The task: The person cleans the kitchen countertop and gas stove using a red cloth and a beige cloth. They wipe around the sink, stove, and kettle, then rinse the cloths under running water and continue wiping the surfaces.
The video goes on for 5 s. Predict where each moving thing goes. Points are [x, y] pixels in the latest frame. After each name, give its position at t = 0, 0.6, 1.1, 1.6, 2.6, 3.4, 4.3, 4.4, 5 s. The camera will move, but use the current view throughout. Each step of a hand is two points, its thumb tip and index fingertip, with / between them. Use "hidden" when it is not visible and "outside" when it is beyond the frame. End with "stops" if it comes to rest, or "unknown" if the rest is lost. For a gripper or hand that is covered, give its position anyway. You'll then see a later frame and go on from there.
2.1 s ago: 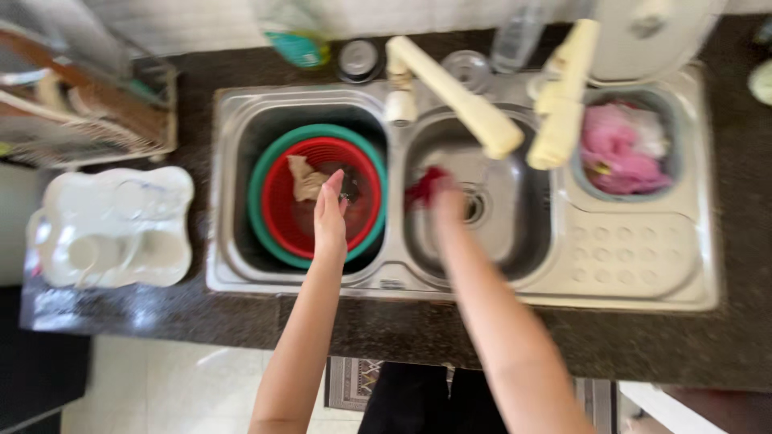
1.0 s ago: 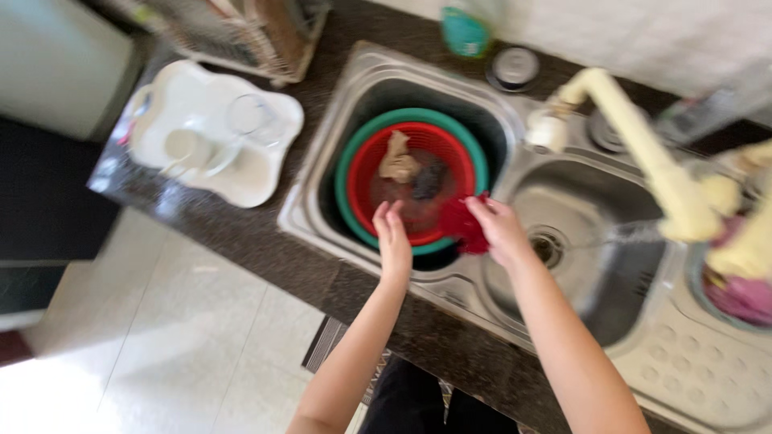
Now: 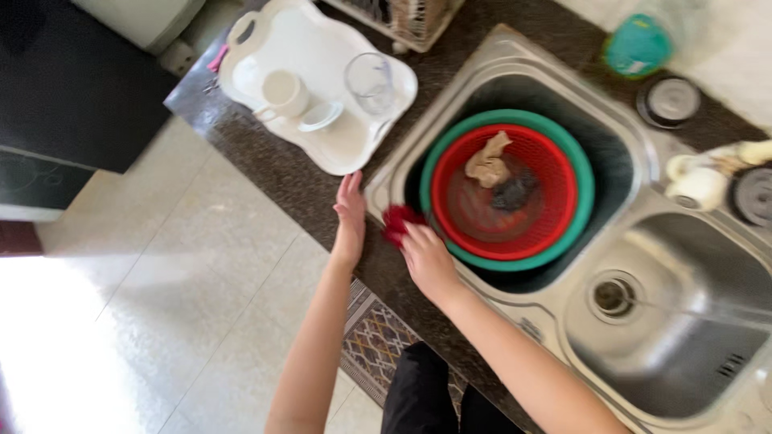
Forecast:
red cloth: [401, 223] [653, 272] [663, 343] outside outside [617, 261] [744, 207] stops
steel wool scourer: [514, 192] [514, 192] [514, 192] [514, 192] [514, 192] [514, 192] [516, 189] [507, 190] [559, 230]
left hand: [334, 210]/[346, 173] [460, 229]/[455, 208] [676, 289]/[694, 299] [690, 291]/[688, 296] [620, 280]/[622, 284] [500, 251]/[502, 250] [526, 209]/[523, 192] [513, 206]/[508, 179] [560, 237]/[555, 230]
right hand: [405, 252]/[403, 239] [656, 274]/[655, 272] [731, 333]/[701, 331] outside outside [649, 267]/[640, 251] [726, 262]/[720, 256] [717, 270]/[703, 272] [711, 305]/[679, 300]

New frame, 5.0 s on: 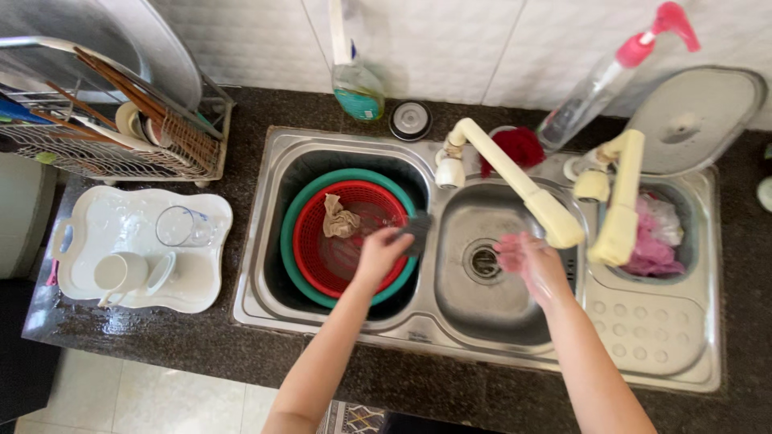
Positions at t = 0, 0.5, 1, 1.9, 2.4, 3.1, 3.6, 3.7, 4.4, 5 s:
beige cloth: [339, 218] [339, 218] [339, 218] [339, 218] [339, 218] [333, 216] [336, 219] [375, 227] [493, 246] [522, 247]
steel wool scourer: [416, 231] [513, 240] [503, 241] [576, 253] [560, 193] [498, 109] stops
left hand: [408, 242]/[406, 237] [499, 234]/[518, 231] [490, 231]/[512, 227] [462, 254]/[465, 244] [467, 254]/[467, 244] [354, 240]/[342, 223] [363, 231]/[364, 233] [377, 219]/[378, 218] [493, 216]/[498, 218] [517, 239]/[510, 233]
right hand: [520, 234]/[505, 241] [518, 251]/[529, 231] [524, 254]/[526, 234] [578, 257]/[588, 241] [551, 195]/[556, 190] [493, 225]/[477, 231] [515, 228]/[499, 231] [524, 228]/[504, 234] [518, 240]/[517, 229] [523, 221]/[527, 209]

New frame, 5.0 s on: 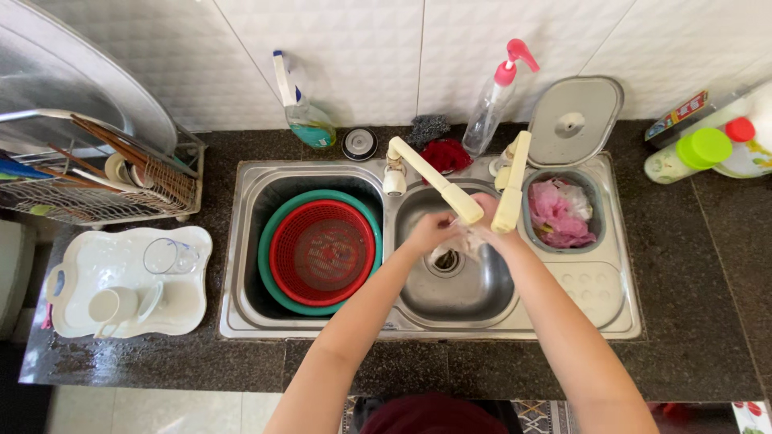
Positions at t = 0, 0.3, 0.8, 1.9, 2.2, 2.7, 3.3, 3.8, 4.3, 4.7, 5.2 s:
beige cloth: [466, 239] [460, 236] [448, 242] [459, 237] [485, 245] [525, 257] [570, 270] [607, 281] [597, 279] stops
green plastic basin: [320, 252] [320, 252] [320, 252] [320, 252] [320, 252] [320, 252] [324, 251] [325, 250] [338, 235] [283, 254] [263, 241]
red plastic colander: [322, 253] [322, 253] [322, 253] [322, 253] [322, 253] [322, 253] [326, 253] [327, 251] [315, 227] hidden hidden
left hand: [460, 232]/[455, 230] [462, 231]/[461, 220] [433, 240]/[435, 241] [450, 210]/[451, 205] [456, 216]/[462, 203] [460, 215]/[466, 214] [390, 251]/[380, 239] [361, 292]/[362, 266] [331, 255]/[317, 243] [226, 260]/[239, 256] [184, 268]/[203, 258]
right hand: [458, 215]/[461, 205] [474, 234]/[477, 229] [458, 205]/[452, 205] [457, 203]/[447, 204] [455, 206]/[448, 206] [467, 210]/[454, 217] [552, 263]/[560, 262] [569, 286]/[593, 270] [542, 290]/[557, 279] [520, 278]/[528, 268] [450, 215]/[444, 206]

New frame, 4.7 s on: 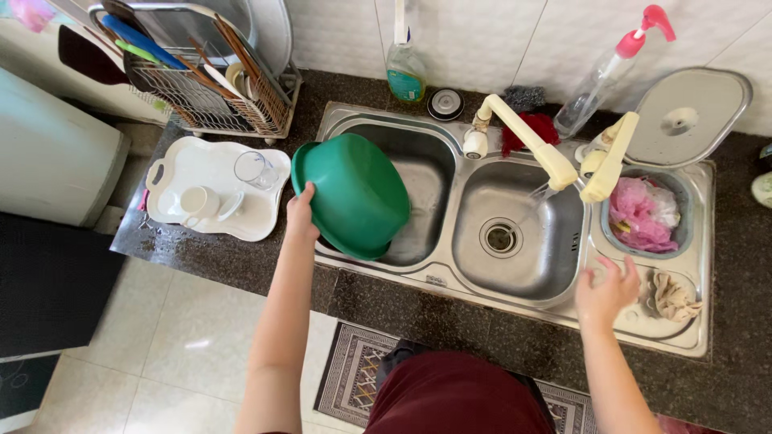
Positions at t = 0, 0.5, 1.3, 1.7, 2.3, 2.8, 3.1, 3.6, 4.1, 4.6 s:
green plastic basin: [352, 197] [340, 179] [392, 196] [388, 191] [446, 205] [518, 225] [478, 226] [378, 183] [348, 142] [344, 130]
red plastic colander: hidden hidden [388, 187] [392, 187] [454, 203] [518, 227] [476, 227] [379, 183] hidden hidden
cream faucet spout: [531, 140] [532, 138] [461, 132] [463, 134] [463, 134] [463, 134] [463, 134] [463, 134] [463, 134] [467, 141]
left hand: [309, 183]/[319, 184] [278, 177]/[292, 175] [418, 205]/[406, 187] [444, 204]/[432, 183] [401, 197]/[376, 183] [468, 185]/[448, 174] [427, 190]/[415, 175] [324, 193]/[311, 172] [314, 183]/[306, 156] [301, 174]/[291, 148]
right hand: [586, 268]/[597, 260] [532, 185]/[527, 176] [440, 178]/[430, 170] [428, 170]/[452, 169] [510, 205]/[513, 200] [587, 249]/[590, 239] [532, 246]/[551, 230] [441, 180]/[457, 164] [435, 171]/[425, 178] [476, 148]/[467, 154]

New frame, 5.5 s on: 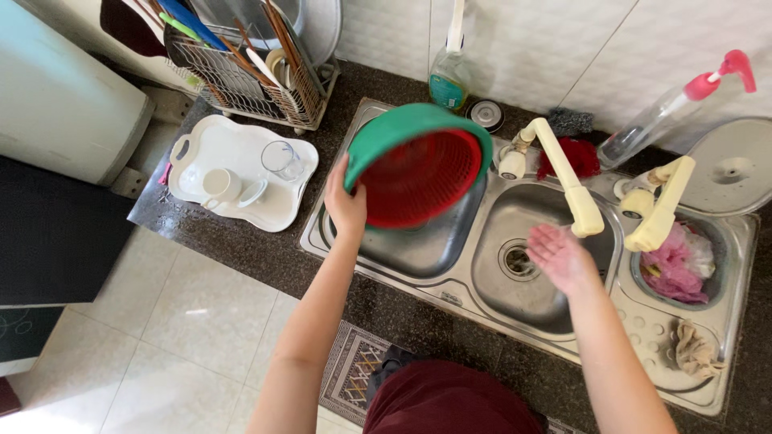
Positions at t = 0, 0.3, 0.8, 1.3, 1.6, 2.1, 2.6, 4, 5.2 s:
beige cloth: [696, 348] [696, 348] [707, 338] [544, 294] [525, 228] [558, 243] [540, 262] [565, 252] [587, 279]
green plastic basin: [417, 157] [418, 196] [411, 203] [404, 209] stops
red plastic colander: [417, 177] [418, 199] [411, 205] [405, 210] stops
left hand: [359, 185]/[347, 159] [371, 221]/[359, 211] [379, 224]/[362, 231] [418, 235]/[406, 219] [497, 233]/[495, 222] [543, 226]/[543, 225] [539, 229]/[544, 227] [556, 207]/[561, 220] [606, 269]/[606, 277]
right hand: [559, 226]/[543, 229] [556, 239]/[544, 239] [694, 336]/[717, 336] [553, 294]/[561, 289] [533, 228]/[537, 222] [555, 241]/[569, 231] [546, 231]/[546, 227] [576, 248]/[572, 242] [584, 261]/[583, 259]

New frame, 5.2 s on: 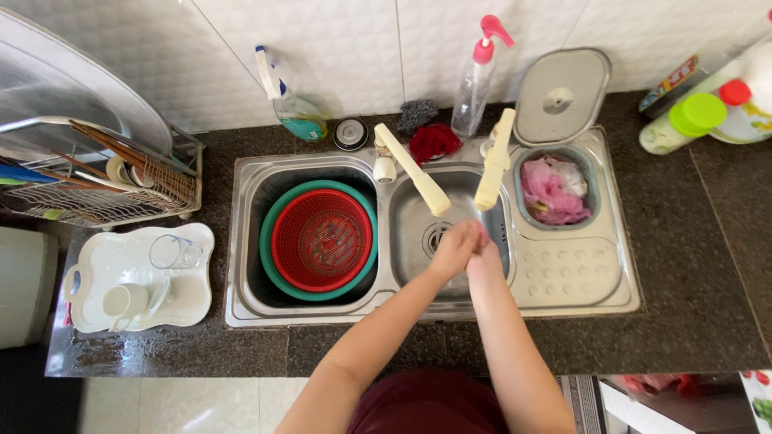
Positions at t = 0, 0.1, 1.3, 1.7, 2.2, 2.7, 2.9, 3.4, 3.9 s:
beige cloth: [475, 241] [480, 237] [487, 274] [495, 264] [496, 203] [417, 178] [393, 163] [395, 157] [407, 184]
left hand: [478, 228]/[483, 234] [480, 224]/[487, 233] [535, 266]/[551, 266] [524, 234]/[541, 231] [483, 205]/[492, 179] [371, 151]/[376, 147] [361, 164]/[347, 128] [316, 130]/[321, 134] [374, 191]/[374, 195]
right hand: [480, 223]/[478, 221] [489, 227]/[486, 226] [475, 314]/[469, 311] [476, 293]/[474, 297] [520, 204]/[505, 187] [463, 165]/[449, 160] [433, 170]/[432, 159] [446, 120]/[451, 106] [435, 158]/[437, 138]

